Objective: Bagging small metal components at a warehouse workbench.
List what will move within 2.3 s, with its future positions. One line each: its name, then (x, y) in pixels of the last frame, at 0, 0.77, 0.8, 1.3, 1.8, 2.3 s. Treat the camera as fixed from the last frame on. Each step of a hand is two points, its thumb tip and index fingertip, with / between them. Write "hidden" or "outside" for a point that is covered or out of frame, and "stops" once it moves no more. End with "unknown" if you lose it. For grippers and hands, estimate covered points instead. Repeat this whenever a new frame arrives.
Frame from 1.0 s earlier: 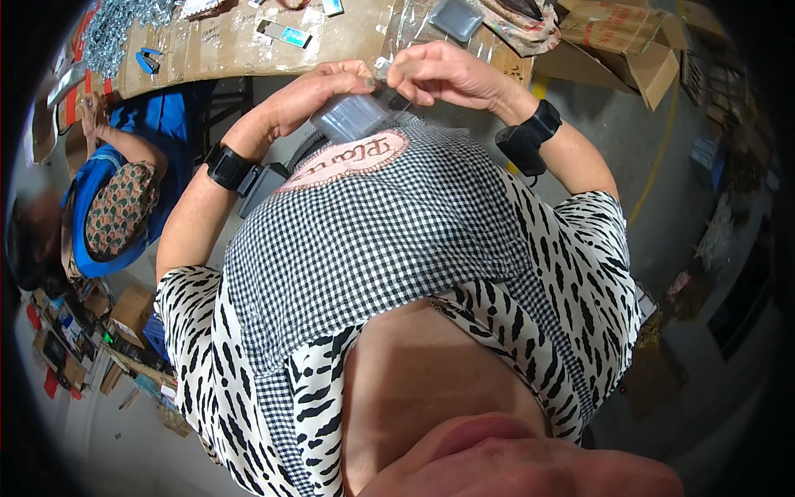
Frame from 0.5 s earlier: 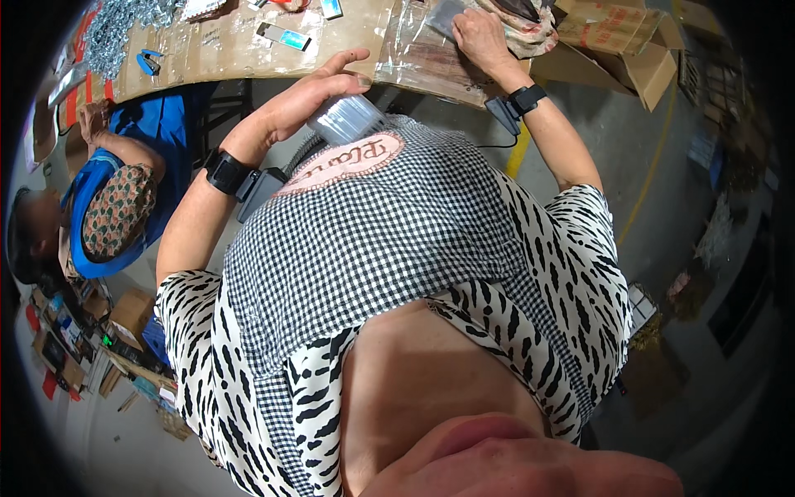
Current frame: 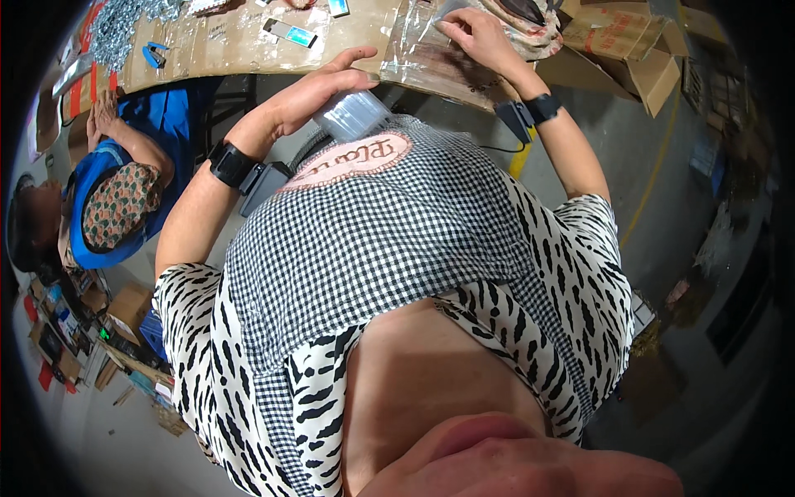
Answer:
small clear plastic bag: hidden hidden hidden hidden (397, 85) (459, 16)
left hand: (369, 78)/(375, 55) (381, 73)/(382, 52) (380, 73)/(381, 52) (382, 79)/(382, 55) (381, 87)/(394, 49) (377, 83)/(390, 48)
right hand: (451, 22)/(456, 22) (381, 98)/(387, 107) (382, 98)/(387, 107) (385, 94)/(382, 106) (408, 73)/(408, 85) (478, 21)/(479, 21)

